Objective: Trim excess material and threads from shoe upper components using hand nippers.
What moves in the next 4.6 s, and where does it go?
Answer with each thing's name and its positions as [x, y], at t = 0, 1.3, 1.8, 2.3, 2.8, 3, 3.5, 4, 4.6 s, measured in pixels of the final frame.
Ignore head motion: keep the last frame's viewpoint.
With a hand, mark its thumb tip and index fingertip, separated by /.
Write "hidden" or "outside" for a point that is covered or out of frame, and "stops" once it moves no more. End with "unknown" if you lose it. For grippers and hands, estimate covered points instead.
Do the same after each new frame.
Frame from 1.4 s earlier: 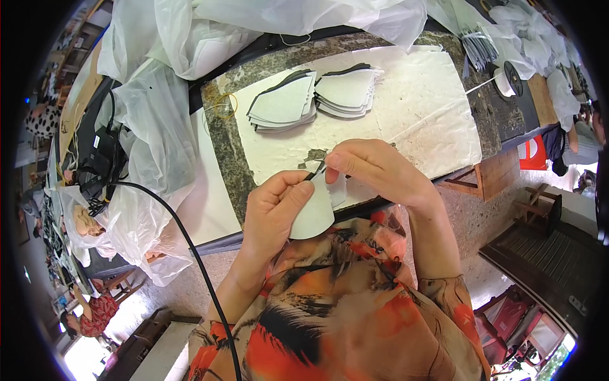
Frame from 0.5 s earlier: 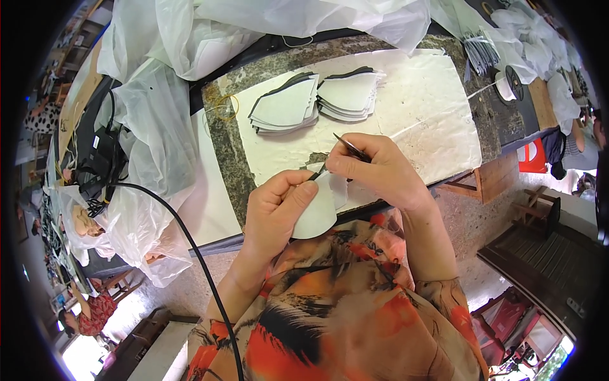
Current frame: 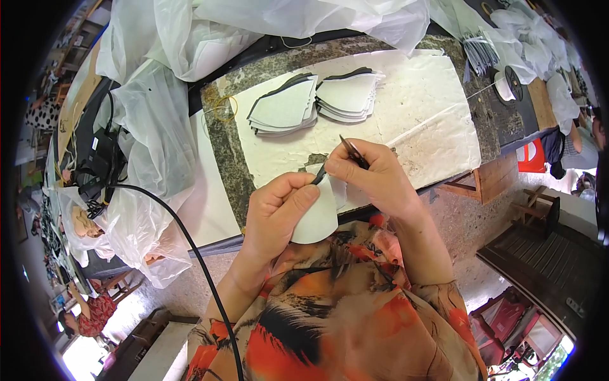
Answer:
black hand nippers: [355, 153] [409, 75] [379, 154] [340, 209] [349, 208] [351, 212] [327, 186] [325, 181] [336, 177]
grey shoe upper piece with black edge: [315, 211] [347, 93] stops
thin white tape strip from a spool: [428, 121] [428, 121] [428, 121] [436, 135] [424, 146] [423, 148] [419, 144] [420, 143] [423, 139]
left hand: [313, 188]/[319, 184] [315, 215]/[314, 188] [318, 213]/[311, 184] [320, 195]/[323, 170] [315, 212]/[310, 211] [319, 226]/[313, 223] [310, 224]/[313, 210] [311, 222]/[314, 211] [313, 218]/[313, 209]
right hand: [328, 165]/[332, 170] [387, 78]/[387, 83] [360, 154]/[358, 134] [339, 214]/[334, 202] [335, 224]/[330, 211] [338, 222]/[334, 209] [318, 191]/[326, 186] [320, 186]/[326, 182] [329, 185]/[333, 176]

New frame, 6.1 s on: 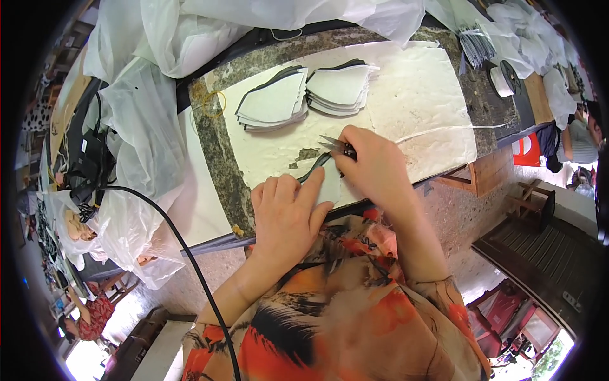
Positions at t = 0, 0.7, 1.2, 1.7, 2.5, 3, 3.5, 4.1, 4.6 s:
black hand nippers: [341, 148] [352, 160] [354, 164] [357, 177] [371, 177] [326, 176] [314, 174] [329, 176] [345, 160]
grey shoe upper piece with black edge: [328, 183] [327, 189] [327, 189] [320, 196] [295, 217] [284, 224] [295, 222] stops
thin white tape strip from a spool: [441, 128] [451, 132] [446, 133] [447, 133] [480, 126] [469, 116] [428, 132] stops
left hand: [325, 206]/[319, 172] [326, 205]/[312, 168] [327, 204]/[314, 166] [326, 203]/[309, 171] [308, 193]/[306, 191] [297, 195]/[305, 186] [307, 193]/[315, 181] [307, 190]/[314, 176] [309, 195]/[312, 180]
right hand: [337, 154]/[346, 149] [342, 168]/[340, 148] [343, 173]/[340, 154] [341, 181]/[340, 167] [354, 176]/[339, 161] [339, 182]/[326, 166] [327, 165]/[320, 186] [327, 158]/[326, 196] [323, 173]/[326, 175]

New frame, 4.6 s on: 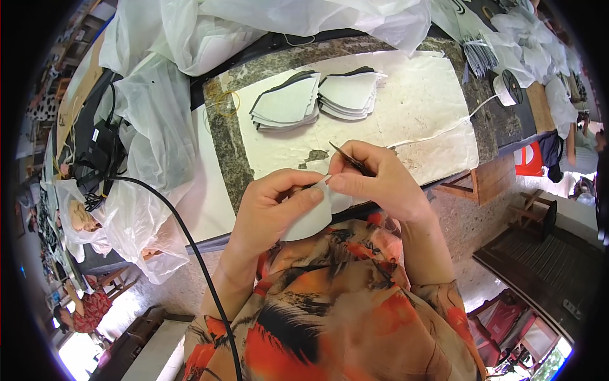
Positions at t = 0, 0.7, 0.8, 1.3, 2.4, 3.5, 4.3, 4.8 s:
black hand nippers: [354, 161] [355, 162] [355, 160] [351, 158] [402, 121] [352, 219] [360, 201] [329, 184]
grey shoe upper piece with black edge: [309, 212] [310, 211] [311, 211] [312, 214] [342, 175] [348, 92] stops
left hand: [318, 193]/[321, 179] [319, 191]/[316, 183] [319, 190]/[315, 183] [320, 188]/[317, 184] [310, 186]/[318, 181] [313, 181]/[322, 172] [316, 216]/[311, 210] [312, 223]/[317, 206]
right hand: [334, 172]/[335, 174] [332, 171]/[338, 171] [333, 170]/[336, 171] [330, 169]/[335, 175] [374, 131]/[373, 135] [341, 224]/[332, 218] [338, 208]/[339, 207] [317, 193]/[323, 190]

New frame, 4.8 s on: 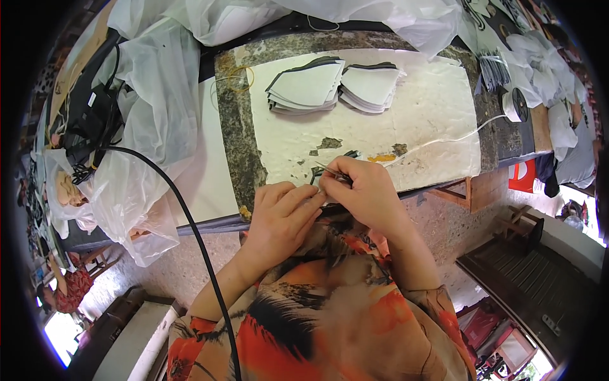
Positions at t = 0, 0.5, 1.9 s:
black hand nippers: [337, 174] [332, 171] [352, 160]
left hand: [315, 213]/[322, 196] [314, 212]/[322, 196] [319, 203]/[330, 177]
right hand: [324, 182]/[329, 180] [329, 174]/[333, 170] [355, 166]/[361, 158]

